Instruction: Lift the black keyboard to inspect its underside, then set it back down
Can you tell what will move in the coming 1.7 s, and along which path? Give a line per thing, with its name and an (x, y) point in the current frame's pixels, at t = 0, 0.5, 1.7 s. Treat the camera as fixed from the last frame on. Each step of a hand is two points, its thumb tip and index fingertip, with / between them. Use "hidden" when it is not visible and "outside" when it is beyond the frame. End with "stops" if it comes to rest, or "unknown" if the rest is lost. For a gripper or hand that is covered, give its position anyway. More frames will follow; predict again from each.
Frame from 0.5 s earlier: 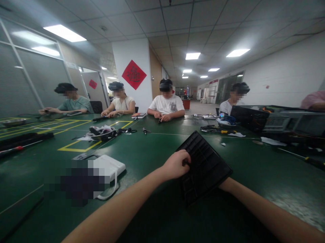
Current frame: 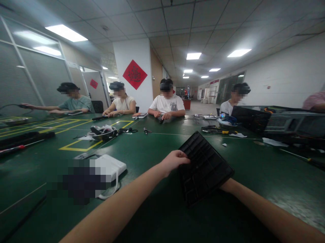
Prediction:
black keyboard: (203, 167) (194, 160) (142, 133)
left hand: (190, 162)/(187, 160) (184, 158)/(179, 156) (143, 136)/(138, 141)

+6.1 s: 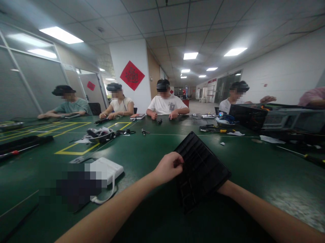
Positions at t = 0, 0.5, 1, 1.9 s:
black keyboard: (200, 170) (200, 170) (181, 150) (126, 145)
black computer mouse: hidden hidden (208, 155) (248, 154)
left hand: (180, 167)/(183, 165) (188, 171)/(183, 163) (172, 154)/(168, 155) (127, 146)/(122, 146)

